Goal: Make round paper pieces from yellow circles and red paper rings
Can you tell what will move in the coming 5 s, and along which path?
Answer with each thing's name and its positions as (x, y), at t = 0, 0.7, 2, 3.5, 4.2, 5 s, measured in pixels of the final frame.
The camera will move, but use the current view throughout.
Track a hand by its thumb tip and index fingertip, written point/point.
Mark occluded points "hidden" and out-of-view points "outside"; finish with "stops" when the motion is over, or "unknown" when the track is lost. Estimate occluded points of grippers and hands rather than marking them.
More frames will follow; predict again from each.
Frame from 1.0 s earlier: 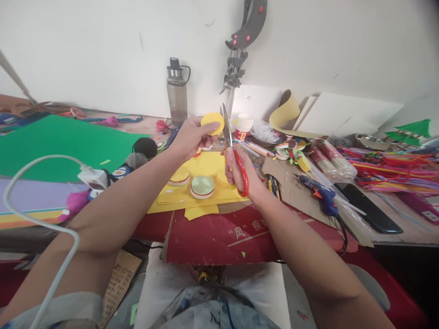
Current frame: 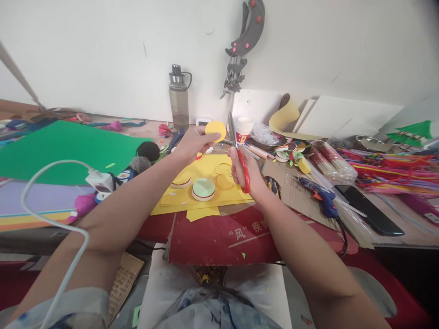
red-handled scissors: (238, 155) (253, 147) (291, 132) (239, 173) (241, 178) (241, 178)
yellow paper circle: (215, 131) (209, 165) hidden (226, 179) (219, 152) (223, 158)
yellow paper scrap with round hole: (225, 181) (225, 181) (239, 178) (253, 297) stops
left hand: (224, 136)/(215, 139) (209, 165)/(201, 167) (233, 182)/(237, 178) (221, 185)/(219, 175) (225, 157)/(222, 150) (223, 145)/(229, 153)
right hand: (225, 148)/(229, 158) (239, 134)/(242, 149) (281, 116)/(271, 134) (238, 166)/(244, 162) (227, 158)/(223, 145) (221, 152)/(220, 147)

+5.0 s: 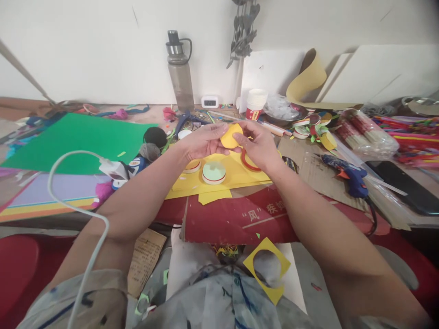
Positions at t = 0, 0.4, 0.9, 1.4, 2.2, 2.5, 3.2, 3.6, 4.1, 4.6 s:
yellow paper circle: (232, 137) (233, 129) (232, 130) (221, 124) (239, 124) (236, 126) (242, 124) (243, 124) (241, 125) (239, 128)
yellow paper circle: (228, 139) (228, 132) (229, 131) (219, 125) (225, 127) (224, 126) (228, 140) (219, 140) (217, 147) (217, 151)
left hand: (232, 122)/(238, 131) (233, 117)/(237, 123) (240, 120)/(239, 128) (229, 125)/(226, 119) (226, 117)/(231, 120) (230, 123)/(234, 122) (228, 138)/(228, 134) (222, 138)/(222, 136) (220, 149)/(218, 148) (220, 150)/(219, 146)
right hand: (230, 131)/(228, 126) (228, 131)/(228, 112) (228, 144)/(229, 117) (229, 130)/(233, 118) (243, 127)/(247, 127) (237, 128)/(243, 129) (240, 126)/(250, 129) (245, 128)/(250, 128) (243, 130)/(247, 130) (241, 131)/(244, 132)

